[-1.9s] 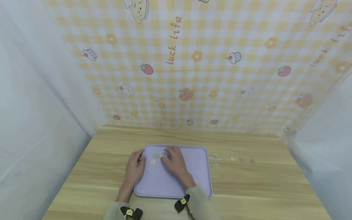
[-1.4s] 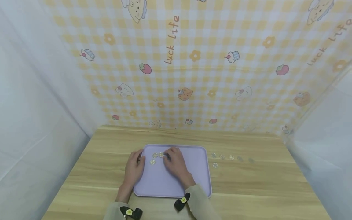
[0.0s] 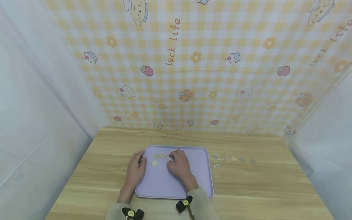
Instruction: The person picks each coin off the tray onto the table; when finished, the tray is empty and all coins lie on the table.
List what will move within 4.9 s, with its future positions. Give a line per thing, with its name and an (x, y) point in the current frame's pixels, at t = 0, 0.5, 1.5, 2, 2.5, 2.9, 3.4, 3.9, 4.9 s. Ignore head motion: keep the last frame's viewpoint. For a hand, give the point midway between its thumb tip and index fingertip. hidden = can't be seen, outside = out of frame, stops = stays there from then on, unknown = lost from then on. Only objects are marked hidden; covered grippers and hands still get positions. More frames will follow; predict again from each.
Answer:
silver coin: (170, 158) (170, 158) (169, 158) (170, 157) (168, 157) (174, 160) (188, 161) (203, 162) (223, 166)
right hand: (167, 160) (167, 160) (166, 160) (166, 158) (164, 158) (168, 161) (184, 163) (199, 164) (220, 166)

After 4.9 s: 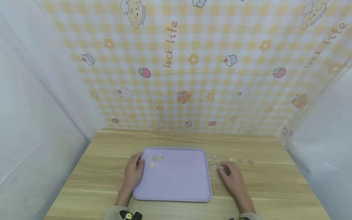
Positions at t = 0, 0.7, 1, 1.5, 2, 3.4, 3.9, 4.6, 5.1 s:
right hand: (217, 167) (220, 169) (220, 169) (220, 168) (220, 169) (198, 166) (183, 162) (164, 158) (158, 160)

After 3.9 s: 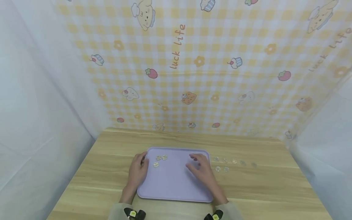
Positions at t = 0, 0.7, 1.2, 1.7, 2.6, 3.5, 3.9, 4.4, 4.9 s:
gold coin: (164, 158) (164, 158) (164, 158) (164, 158) (165, 158) (165, 159) (166, 159) (165, 158) (172, 157)
right hand: (187, 162) (168, 157) (163, 159) (160, 158) (162, 160) (162, 160) (163, 161) (161, 159) (167, 158)

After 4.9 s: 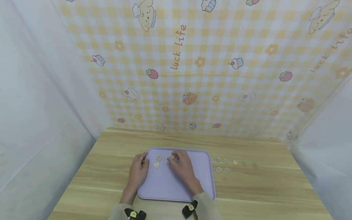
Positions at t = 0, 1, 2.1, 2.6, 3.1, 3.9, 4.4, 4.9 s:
gold coin: (172, 157) (205, 159) (232, 167) (237, 170) stops
right hand: (168, 158) (201, 159) (230, 168) (235, 171) (235, 172) (234, 172) (226, 168) (203, 167)

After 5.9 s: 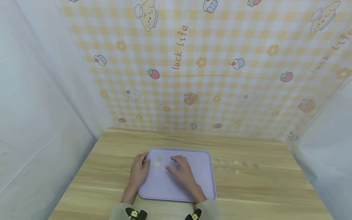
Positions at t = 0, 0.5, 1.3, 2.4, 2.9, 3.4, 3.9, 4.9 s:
gold coin: (157, 165) (157, 165) (157, 165) (159, 166) (160, 165) (160, 165) (160, 165) (175, 164)
right hand: (167, 164) (159, 164) (155, 165) (157, 167) (157, 166) (156, 167) (156, 166) (170, 166)

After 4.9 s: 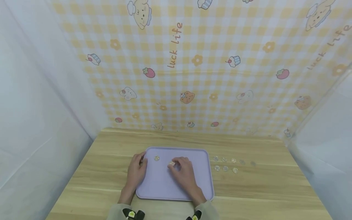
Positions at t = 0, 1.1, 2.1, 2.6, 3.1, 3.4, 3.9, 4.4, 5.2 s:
gold coin: (172, 163) (213, 163) (243, 166) (243, 166) (243, 167) (242, 166) hidden hidden (243, 165)
right hand: (168, 165) (209, 164) (242, 166) (241, 166) (241, 168) (242, 166) (243, 166) (233, 165) (195, 157)

